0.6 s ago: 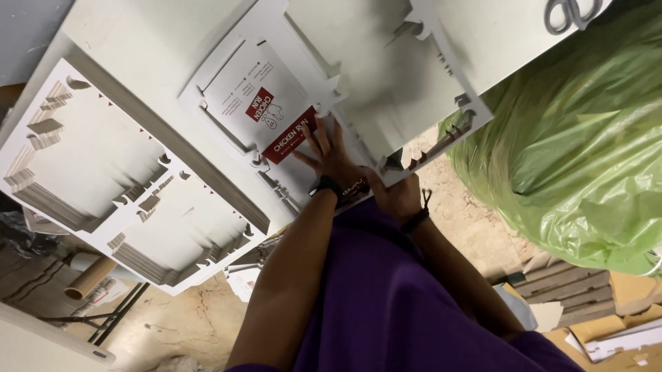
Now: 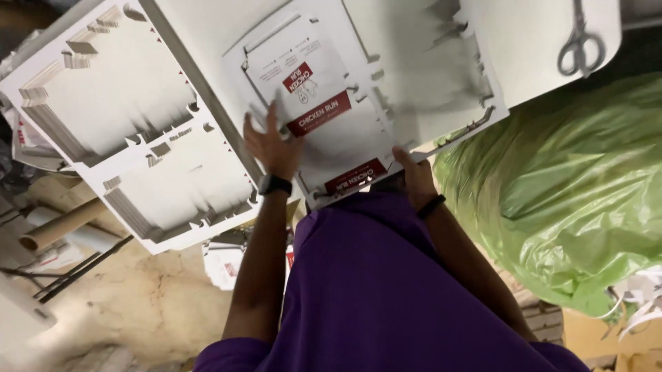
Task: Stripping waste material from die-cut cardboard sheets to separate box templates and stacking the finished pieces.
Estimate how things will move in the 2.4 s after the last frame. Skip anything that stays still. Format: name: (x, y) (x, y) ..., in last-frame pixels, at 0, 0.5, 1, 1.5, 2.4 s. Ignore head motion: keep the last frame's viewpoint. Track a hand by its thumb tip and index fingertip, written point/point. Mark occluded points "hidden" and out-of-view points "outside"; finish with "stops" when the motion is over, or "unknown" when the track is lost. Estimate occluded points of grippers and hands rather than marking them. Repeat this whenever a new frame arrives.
white cardboard waste frame: (372, 95) (362, 87) (363, 83) (355, 82) (381, 106)
left hand: (303, 141)/(277, 104) (282, 145)/(277, 120) (282, 143)/(276, 121) (271, 150)/(264, 130) (287, 189)/(284, 145)
right hand: (393, 149)/(395, 161) (399, 148)/(400, 166) (395, 164)/(401, 178) (463, 63)/(455, 25) (485, 45)/(467, 22)

